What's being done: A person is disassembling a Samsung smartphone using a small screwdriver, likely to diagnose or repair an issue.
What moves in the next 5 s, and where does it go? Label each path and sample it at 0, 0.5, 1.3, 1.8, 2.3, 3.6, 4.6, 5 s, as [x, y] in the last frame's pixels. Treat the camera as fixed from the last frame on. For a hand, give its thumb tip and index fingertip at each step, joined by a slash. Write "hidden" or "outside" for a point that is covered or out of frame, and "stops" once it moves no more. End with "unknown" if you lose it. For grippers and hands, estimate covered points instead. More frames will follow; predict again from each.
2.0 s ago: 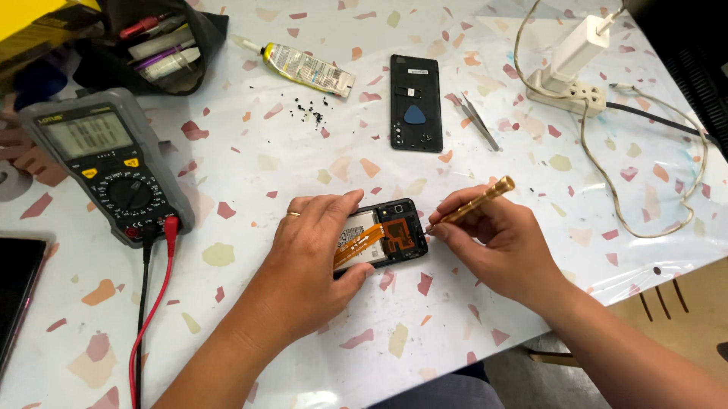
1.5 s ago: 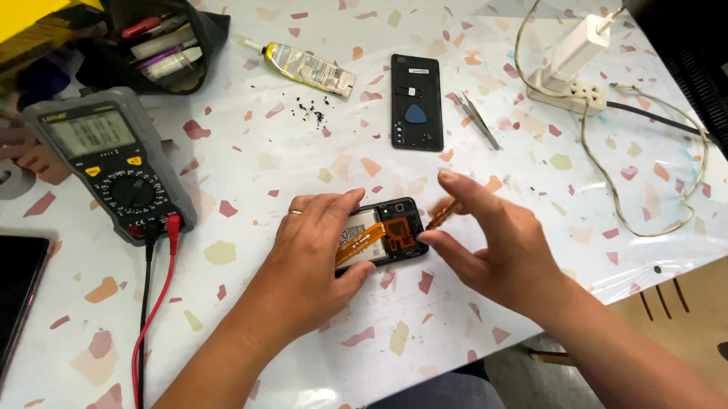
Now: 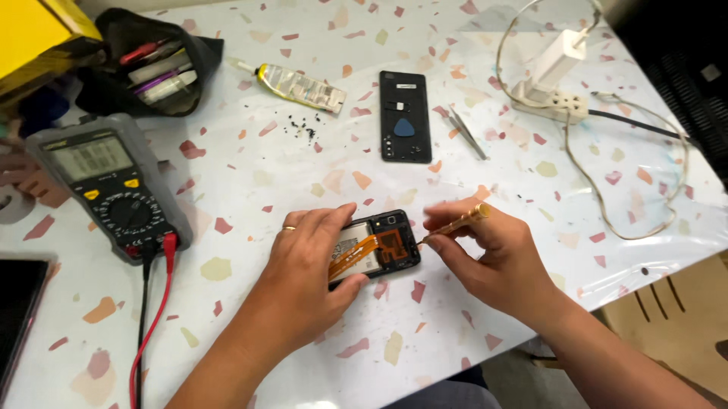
small gold screwdriver: [456, 224] [513, 174] [500, 178] [494, 183] [465, 192] [446, 217] [475, 220] [480, 213]
right hand: [435, 240]/[436, 199] [485, 185]/[484, 175] [474, 189]/[476, 179] [467, 196]/[470, 187] [434, 210]/[437, 197] [419, 236]/[416, 222] [450, 237]/[448, 224] [455, 225]/[454, 213]

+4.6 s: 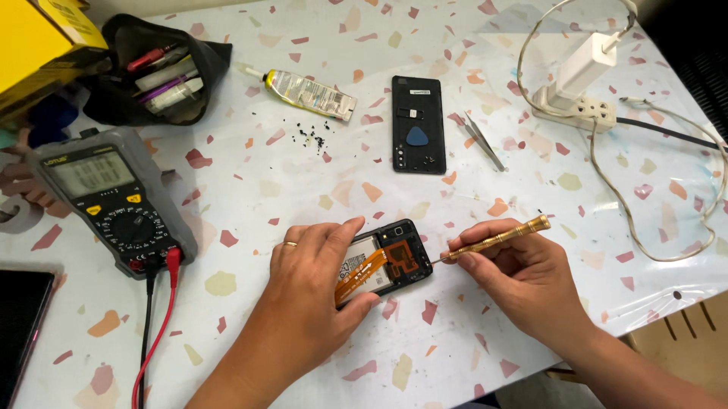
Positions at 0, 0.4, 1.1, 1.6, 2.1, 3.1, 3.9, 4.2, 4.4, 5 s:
opened black smartphone with orange ribbon cable: [365, 267] [369, 265] [368, 259] [368, 260] [374, 255] [362, 266] stops
small gold screwdriver: [493, 241] [498, 232] [498, 231] [499, 231] [502, 228] [501, 228] [460, 229] [465, 239] [465, 243] [449, 252]
left hand: [373, 299]/[360, 222] [376, 301]/[362, 230] [401, 282]/[404, 239] [397, 281]/[404, 240] [396, 265]/[415, 238] [398, 296]/[395, 251] [400, 304]/[365, 249] stops
right hand: [465, 258]/[463, 244] [470, 245]/[470, 231] [470, 246]/[467, 230] [471, 245]/[470, 228] [477, 241]/[477, 226] [470, 238]/[470, 228] [435, 249]/[433, 230] [438, 257]/[436, 240] [437, 259]/[436, 242] [424, 268]/[420, 248]

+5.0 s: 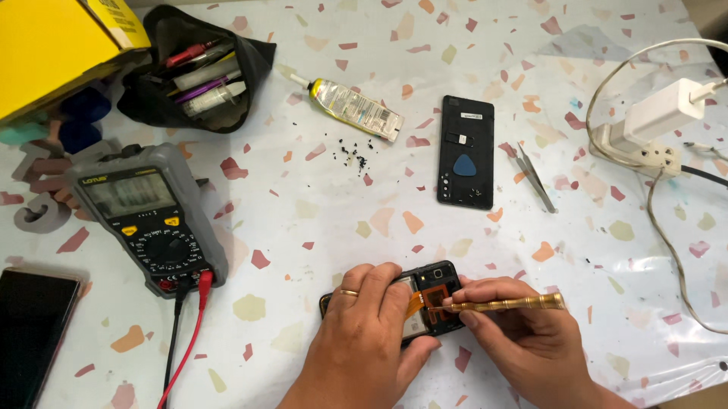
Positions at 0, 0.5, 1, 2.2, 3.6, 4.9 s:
opened black smartphone with orange ribbon cable: [402, 306] [402, 306] [400, 307] [401, 308] [402, 307] [432, 294]
small gold screwdriver: [498, 304] [497, 308] [452, 313] [450, 317] [529, 283] [592, 278]
left hand: [436, 347]/[408, 288] [435, 346]/[408, 288] [437, 342]/[407, 291] [437, 346]/[407, 292] [444, 343]/[437, 264] [403, 283]/[385, 235]
right hand: [467, 316]/[467, 296] [467, 318]/[466, 298] [440, 321]/[461, 302] [460, 320]/[454, 289] [512, 298]/[526, 266] [569, 283]/[569, 251]

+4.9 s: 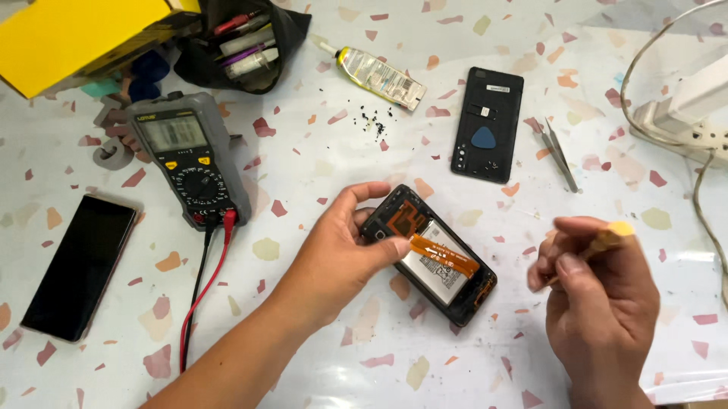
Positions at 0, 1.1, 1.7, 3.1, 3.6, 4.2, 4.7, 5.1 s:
opened black smartphone with orange ribbon cable: [430, 254] [447, 262] [417, 264] [422, 274] stops
small gold screwdriver: [594, 250] [476, 218] [464, 218] [566, 166] [564, 164] [575, 165] [571, 243] [570, 249]
left hand: [401, 239]/[392, 197] [422, 239]/[428, 210] [379, 236]/[384, 184] [346, 262]/[365, 236] [359, 267]/[367, 237] [395, 309]/[369, 236] [389, 319]/[372, 238] [390, 319]/[372, 238]
right hand: [569, 254]/[572, 222] [448, 231]/[448, 247] [473, 233]/[462, 233] [527, 171]/[546, 161] [525, 172]/[545, 161] [544, 171]/[555, 163] [536, 250]/[543, 241] [535, 256]/[544, 247]

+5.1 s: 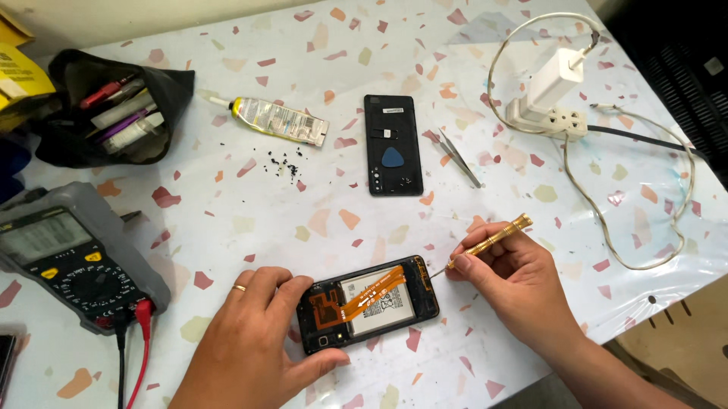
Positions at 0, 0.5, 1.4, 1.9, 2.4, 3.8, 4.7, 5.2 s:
small gold screwdriver: [483, 245] [481, 246] [482, 245] [481, 246] [484, 252] [468, 256] [445, 269] [459, 264]
right hand: [458, 260]/[463, 249] [456, 261]/[462, 250] [455, 261]/[461, 252] [456, 263]/[462, 251] [456, 266]/[462, 254] [450, 274]/[444, 252] [433, 287]/[443, 244] [442, 269]/[452, 232]

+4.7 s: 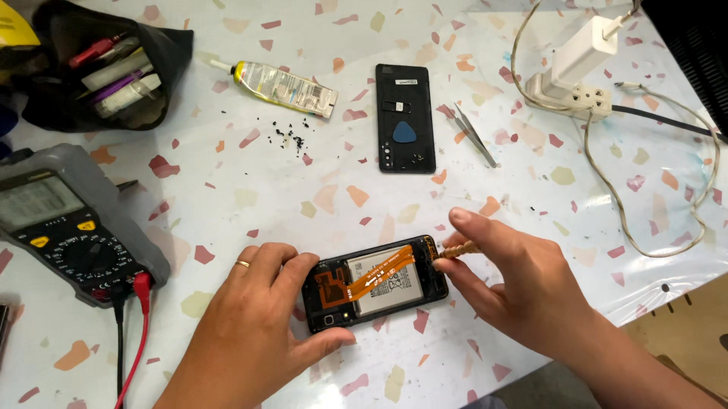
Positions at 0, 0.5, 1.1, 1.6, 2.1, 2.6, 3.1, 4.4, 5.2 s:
small gold screwdriver: [461, 249] [477, 243] [469, 247] [488, 157] [465, 160] [466, 159] [506, 196] [501, 261] [466, 249]
left hand: [352, 342]/[316, 265] [352, 341]/[314, 263] [353, 341]/[314, 263] [350, 340]/[313, 264] [351, 330]/[310, 257] stops
right hand: [445, 267]/[462, 222] [458, 248]/[472, 208] [456, 256]/[482, 201] [462, 168]/[459, 157] [439, 169]/[437, 156] [441, 168]/[439, 155] [476, 205]/[471, 195] [471, 269]/[464, 257] [443, 260]/[510, 192]

